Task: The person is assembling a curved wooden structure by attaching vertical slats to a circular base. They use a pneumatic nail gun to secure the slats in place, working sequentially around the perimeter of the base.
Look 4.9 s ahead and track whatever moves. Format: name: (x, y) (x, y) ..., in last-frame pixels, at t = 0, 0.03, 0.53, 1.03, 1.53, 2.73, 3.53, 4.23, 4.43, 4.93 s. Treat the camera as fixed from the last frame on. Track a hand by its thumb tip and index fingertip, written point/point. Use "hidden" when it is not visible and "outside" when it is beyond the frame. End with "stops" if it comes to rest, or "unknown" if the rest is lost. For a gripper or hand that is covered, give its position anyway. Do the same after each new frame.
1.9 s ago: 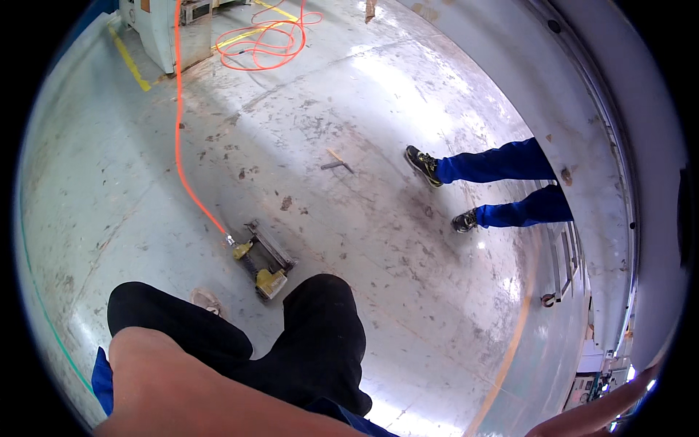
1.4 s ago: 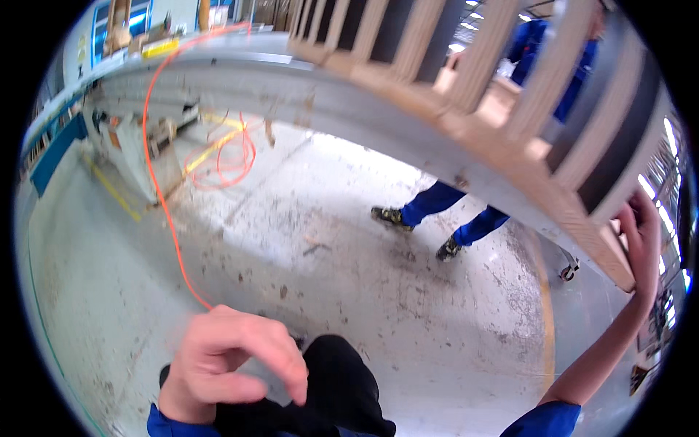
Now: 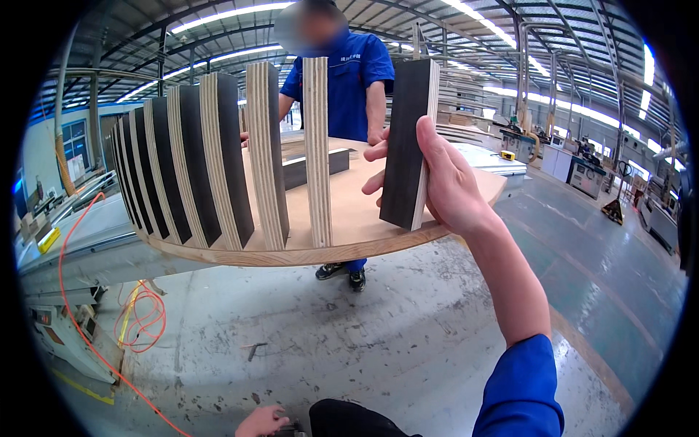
plywood slat with black faces: (410, 144) (410, 144) (352, 148) (362, 146) (367, 147) stops
left hand: (300, 409)/(296, 399) (300, 408)/(296, 398) (296, 415)/(290, 406) (288, 422)/(281, 412) (289, 421)/(282, 412) (292, 419)/(285, 409) (290, 421)/(283, 411) (297, 412)/(293, 404) stops
right hand: (428, 111)/(381, 135) (427, 111)/(378, 135) (328, 200)/(345, 177) (334, 217)/(350, 175) (341, 233)/(347, 178) (370, 238)/(369, 224) (369, 239)/(367, 220) (372, 239)/(377, 224) (375, 238)/(379, 224) (378, 239)/(376, 199)

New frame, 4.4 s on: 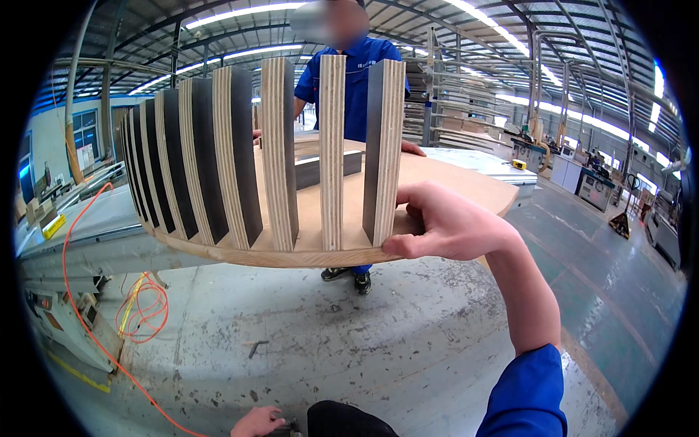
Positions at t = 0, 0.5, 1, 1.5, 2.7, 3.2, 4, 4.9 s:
left hand: (296, 411)/(291, 402) (295, 410)/(290, 400) (294, 406)/(290, 397) (298, 406)/(294, 399) (287, 401)/(282, 391) (278, 404)/(283, 400) (247, 269)/(220, 243) (239, 253)/(198, 242)
right hand: (386, 242)/(390, 229) (390, 243)/(388, 203) (418, 248)/(442, 219) (431, 232)/(441, 220) (432, 230)/(435, 222) (456, 221)/(453, 216) (458, 222)/(451, 218) (486, 255)/(480, 233)

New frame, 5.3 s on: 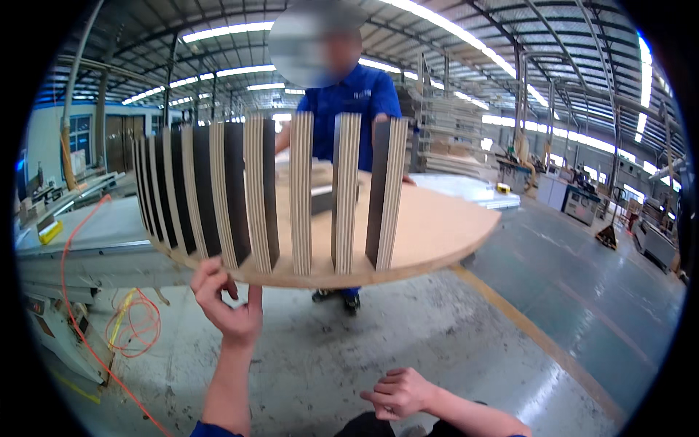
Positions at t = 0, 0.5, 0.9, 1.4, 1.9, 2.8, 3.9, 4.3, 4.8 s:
left hand: (256, 277)/(223, 276) (251, 278)/(215, 273) (251, 274)/(222, 265) (248, 282)/(217, 270) (244, 286)/(219, 274) (444, 175)/(411, 132) (385, 141)/(376, 117) stops
right hand: (376, 401)/(365, 395) (448, 258)/(450, 260) (387, 267)/(377, 230) (380, 273)/(380, 252) (381, 275)/(381, 255) (382, 269)/(383, 254) (385, 269)/(385, 255) (389, 238)/(382, 225) (399, 111)/(376, 94)

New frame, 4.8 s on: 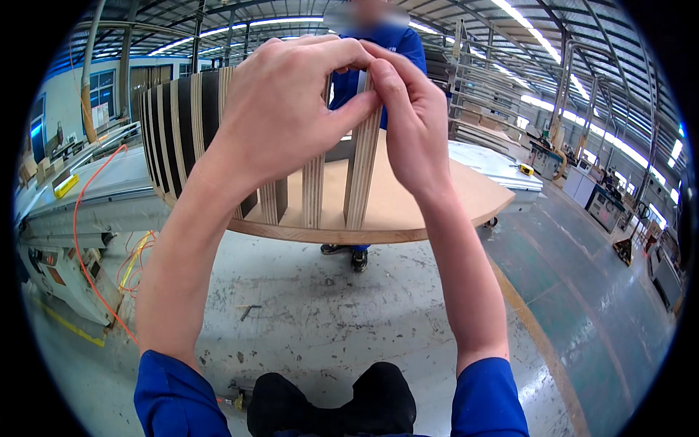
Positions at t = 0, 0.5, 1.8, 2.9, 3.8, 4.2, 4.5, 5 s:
left hand: (363, 92)/(354, 69) (360, 93)/(352, 62) (333, 254)/(351, 234) (339, 244)/(350, 237) (335, 245)/(348, 238) (339, 253)/(351, 238) (337, 250)/(350, 243) (331, 250)/(346, 241)
right hand: (382, 61)/(364, 44) (385, 72)/(361, 47) (380, 71)/(356, 64) (370, 79)/(349, 70) (379, 67)/(355, 63) (377, 71)/(353, 64) (374, 74)/(347, 65) (365, 75)/(345, 65)

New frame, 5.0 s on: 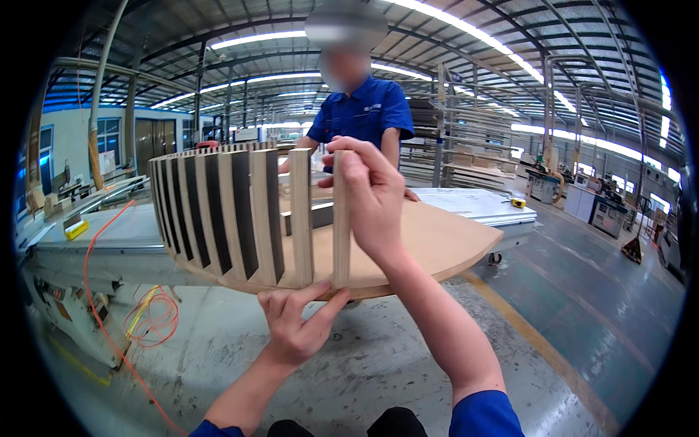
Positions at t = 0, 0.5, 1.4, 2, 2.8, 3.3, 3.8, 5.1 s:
plywood slat with black faces: (342, 221) (349, 221) (349, 219) (350, 217) (350, 217) (345, 221) (400, 220) (353, 217)
yellow pneumatic nail gun: outside outside outside outside outside outside outside (257, 391)
left hand: (333, 303)/(344, 295) (142, 294)/(120, 257) (193, 302)/(186, 244) (336, 305)/(346, 289) (271, 297)/(248, 250) (322, 383)/(337, 357) (236, 403)/(236, 407) (266, 392)/(263, 396)
right hand: (346, 152)/(329, 144) (361, 148)/(337, 143) (361, 146)/(338, 135) (360, 145)/(336, 140) (358, 148)/(339, 143) (351, 171)/(333, 166) (398, 163)/(387, 143) (364, 148)/(345, 145)

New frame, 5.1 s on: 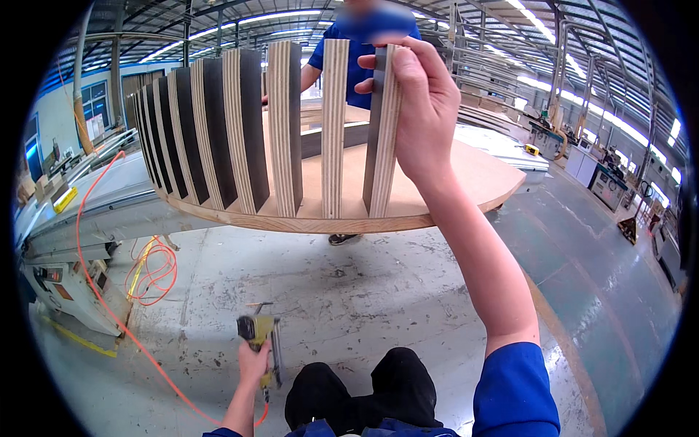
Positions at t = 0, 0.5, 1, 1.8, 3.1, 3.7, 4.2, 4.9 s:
yellow pneumatic nail gun: (260, 345) (313, 313) (364, 311) (377, 313) (381, 316) (386, 320) (386, 325) (364, 331)
left hand: (269, 342)/(266, 347) (289, 306)/(305, 294) (339, 295)/(358, 289) (354, 297)/(357, 325) (358, 299)/(367, 314) (360, 305)/(374, 316) (360, 309)/(375, 316) (330, 314)/(347, 307)
right hand: (401, 49)/(373, 45) (390, 49)/(366, 44) (393, 48)/(366, 41) (388, 56)/(365, 49) (391, 46)/(362, 39) (391, 46)/(361, 41) (391, 48)/(365, 43) (396, 53)/(380, 36)

